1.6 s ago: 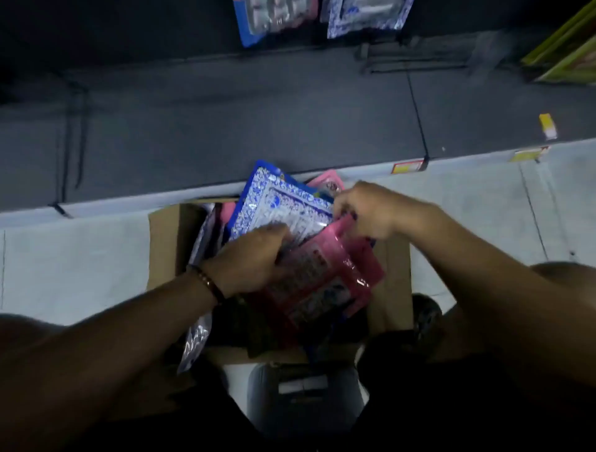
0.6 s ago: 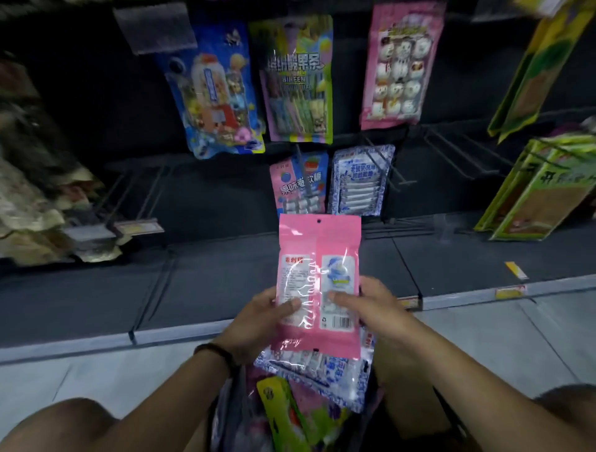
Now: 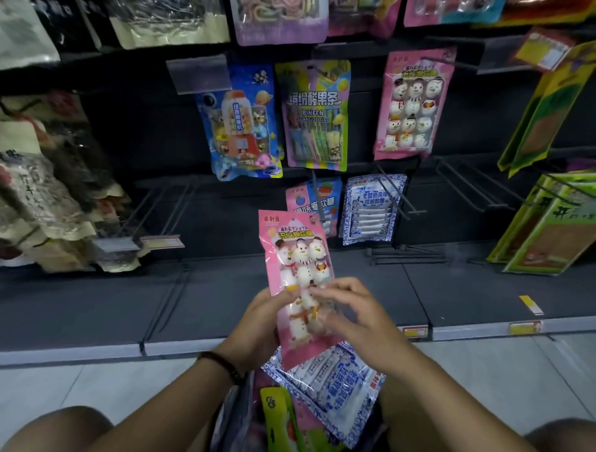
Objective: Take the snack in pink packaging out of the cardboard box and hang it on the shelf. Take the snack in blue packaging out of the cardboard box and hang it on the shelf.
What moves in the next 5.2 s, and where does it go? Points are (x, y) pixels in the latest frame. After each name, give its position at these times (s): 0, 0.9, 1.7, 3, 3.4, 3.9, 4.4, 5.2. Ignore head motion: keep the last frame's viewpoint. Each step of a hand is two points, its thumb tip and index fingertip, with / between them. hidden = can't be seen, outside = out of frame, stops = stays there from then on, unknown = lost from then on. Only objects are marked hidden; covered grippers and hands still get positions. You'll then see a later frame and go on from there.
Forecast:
pink snowman marshmallow packet: (300, 284) (418, 191) (457, 158) (436, 136) (440, 129) stops
blue-and-white patterned candy packet: (328, 384) (328, 384) (328, 384) (328, 384) (328, 384) (314, 379) (316, 375) (350, 341)
left hand: (303, 295)/(310, 286) (402, 181)/(399, 168) (449, 137)/(455, 130) (423, 126)/(423, 124) (370, 217)/(373, 213) (260, 381)/(256, 374) (283, 410)/(281, 400) (319, 356)/(321, 323)
right hand: (317, 314)/(311, 287) (444, 211)/(472, 170) (492, 177)/(523, 139) (445, 191)/(453, 164) (405, 230)/(403, 216) (338, 362)/(344, 365) (345, 392)/(373, 352) (345, 307)/(347, 314)

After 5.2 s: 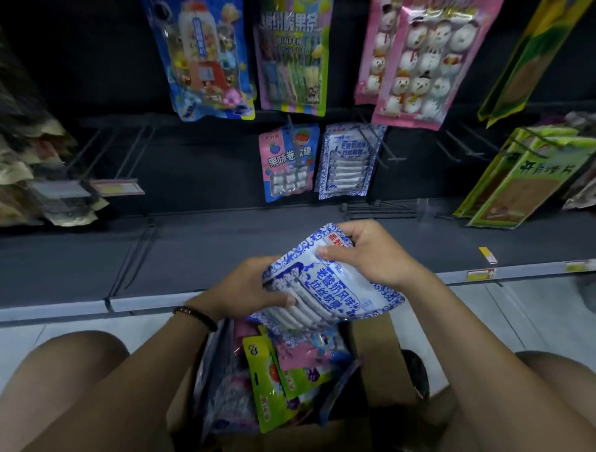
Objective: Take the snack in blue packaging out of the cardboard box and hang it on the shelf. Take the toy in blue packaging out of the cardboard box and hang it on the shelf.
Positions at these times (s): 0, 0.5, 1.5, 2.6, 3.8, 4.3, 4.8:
blue-and-white patterned candy packet: (326, 282) (369, 231) (377, 207) (354, 172) stops
blue toy candy machine packet: (321, 343) (321, 343) (321, 343) (321, 343) (286, 298) (282, 290) (253, 251)
left hand: (294, 301)/(296, 270) (354, 216)/(355, 203) (359, 189)/(351, 191) (317, 236)/(316, 239) (261, 339)/(258, 328) (269, 320)/(260, 320) (249, 261)/(248, 252)
right hand: (321, 251)/(323, 258) (396, 203)/(398, 205) (403, 182)/(422, 168) (349, 230)/(353, 226) (311, 305)/(318, 320) (311, 299)/(316, 292) (294, 276)/(310, 279)

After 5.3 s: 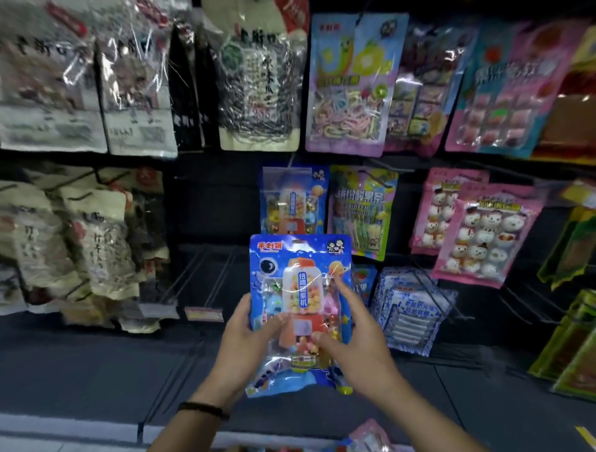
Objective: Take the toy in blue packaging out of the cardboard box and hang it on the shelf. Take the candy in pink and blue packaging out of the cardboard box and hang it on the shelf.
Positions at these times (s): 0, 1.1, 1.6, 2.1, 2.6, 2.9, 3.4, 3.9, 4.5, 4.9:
blue toy candy machine packet: (301, 312) (291, 252) (289, 247) (291, 246) (292, 222) (287, 218) stops
pink-and-blue fruit candy packet: (371, 438) (371, 438) (371, 438) (371, 438) (371, 438) (371, 438) (371, 438) outside outside (371, 439)
left hand: (282, 316)/(279, 299) (276, 274)/(258, 230) (274, 271)/(259, 226) (274, 265)/(260, 221) (270, 298)/(274, 283) (255, 404)/(259, 412) outside outside outside (345, 443)/(347, 441)
right hand: (315, 333)/(336, 275) (302, 275)/(321, 224) (300, 267)/(320, 217) (299, 265)/(318, 218) (296, 250)/(320, 206) (310, 320)/(315, 305) outside outside outside outside

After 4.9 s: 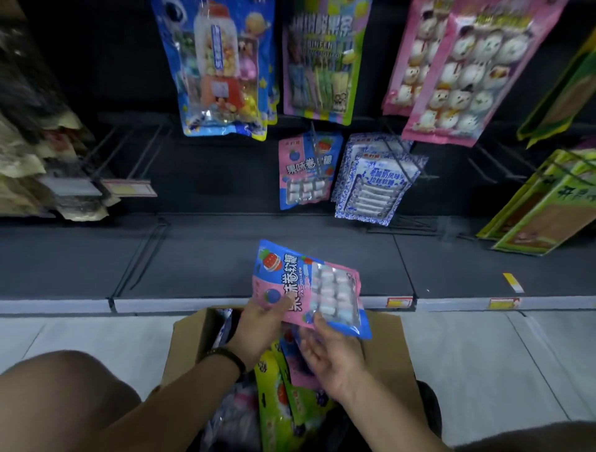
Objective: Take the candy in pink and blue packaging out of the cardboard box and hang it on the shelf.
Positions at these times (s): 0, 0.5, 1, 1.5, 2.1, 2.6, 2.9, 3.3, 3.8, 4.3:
pink-and-blue fruit candy packet: (310, 291) (304, 255) (314, 228) (315, 221) (310, 193) stops
pink-and-blue fruit candy packet: (300, 359) (300, 359) (300, 359) (300, 359) (300, 359) (317, 336) (313, 330) (320, 322) (322, 276) (314, 239)
left hand: (294, 298)/(298, 296) (283, 241)/(286, 237) (292, 201)/(297, 211) (294, 188)/(302, 196) (296, 174)/(297, 181) (286, 303)/(261, 309) (273, 342)/(252, 345) (309, 347)/(298, 316) (307, 273)/(302, 281) (293, 216)/(295, 227)
right hand: (310, 315)/(310, 315) (337, 241)/(358, 203) (350, 191)/(347, 195) (351, 181)/(349, 183) (334, 264)/(335, 267) (292, 369)/(308, 350) (301, 361)/(316, 366) (318, 310)/(326, 317) (316, 247)/(316, 248) (351, 196)/(343, 188)

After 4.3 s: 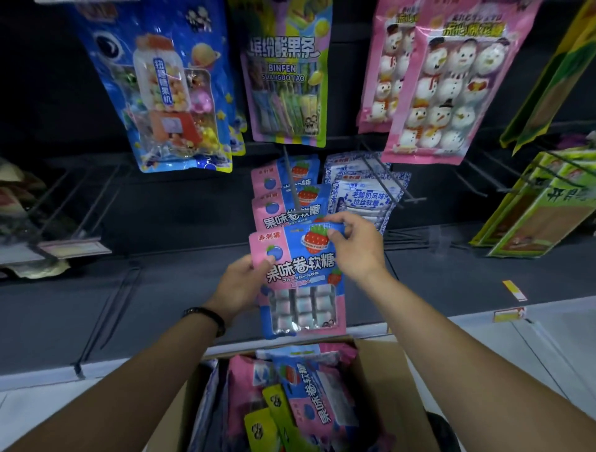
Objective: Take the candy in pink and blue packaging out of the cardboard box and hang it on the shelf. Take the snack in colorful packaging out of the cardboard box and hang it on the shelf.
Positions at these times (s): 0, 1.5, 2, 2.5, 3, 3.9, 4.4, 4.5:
pink-and-blue fruit candy packet: (298, 280) (292, 226) stops
colorful green yogurt candy packet: (263, 431) (263, 431) (263, 431) outside (272, 362) (266, 277) (252, 276) (258, 269)
left hand: (273, 256)/(276, 267) (267, 232)/(264, 242) (233, 377)/(235, 374) (227, 436)/(225, 426) outside/(233, 337) (252, 313)/(210, 287) (217, 286)/(224, 259) (217, 274)/(224, 248)
right hand: (334, 227)/(324, 219) (312, 296)/(309, 301) (260, 428)/(271, 415) outside (283, 340)/(283, 345) (302, 301)/(298, 289) (273, 318)/(278, 249) (276, 300)/(287, 224)

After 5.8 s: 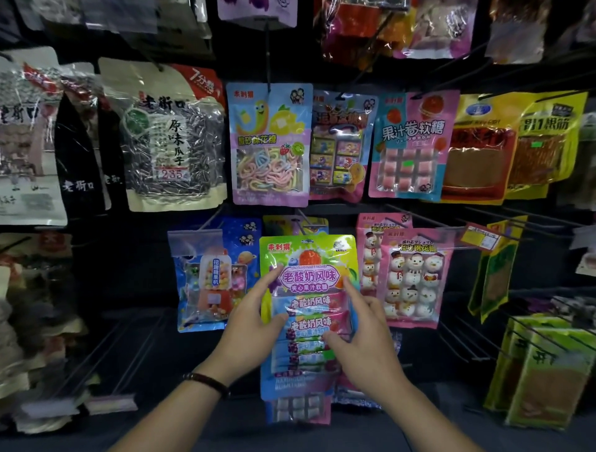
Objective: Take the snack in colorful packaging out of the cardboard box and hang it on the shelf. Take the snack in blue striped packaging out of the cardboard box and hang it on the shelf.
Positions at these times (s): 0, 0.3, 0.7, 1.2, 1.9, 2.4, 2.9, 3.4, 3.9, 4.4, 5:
colorful green yogurt candy packet: (309, 312) (306, 294) (299, 279) stops
blue-and-white patterned candy packet: outside outside outside outside outside outside outside outside outside outside (401, 437)
left hand: (285, 312)/(283, 264) (295, 306)/(283, 254) (290, 299)/(281, 260) outside outside outside outside outside (329, 432)/(327, 418) (364, 413)/(364, 421) (371, 398)/(371, 410)
right hand: (324, 330)/(349, 272) (319, 311)/(341, 262) (304, 293)/(328, 248) (311, 401)/(311, 382) outside outside outside outside (381, 449)/(377, 439) (423, 438)/(423, 430) (430, 431)/(427, 412)

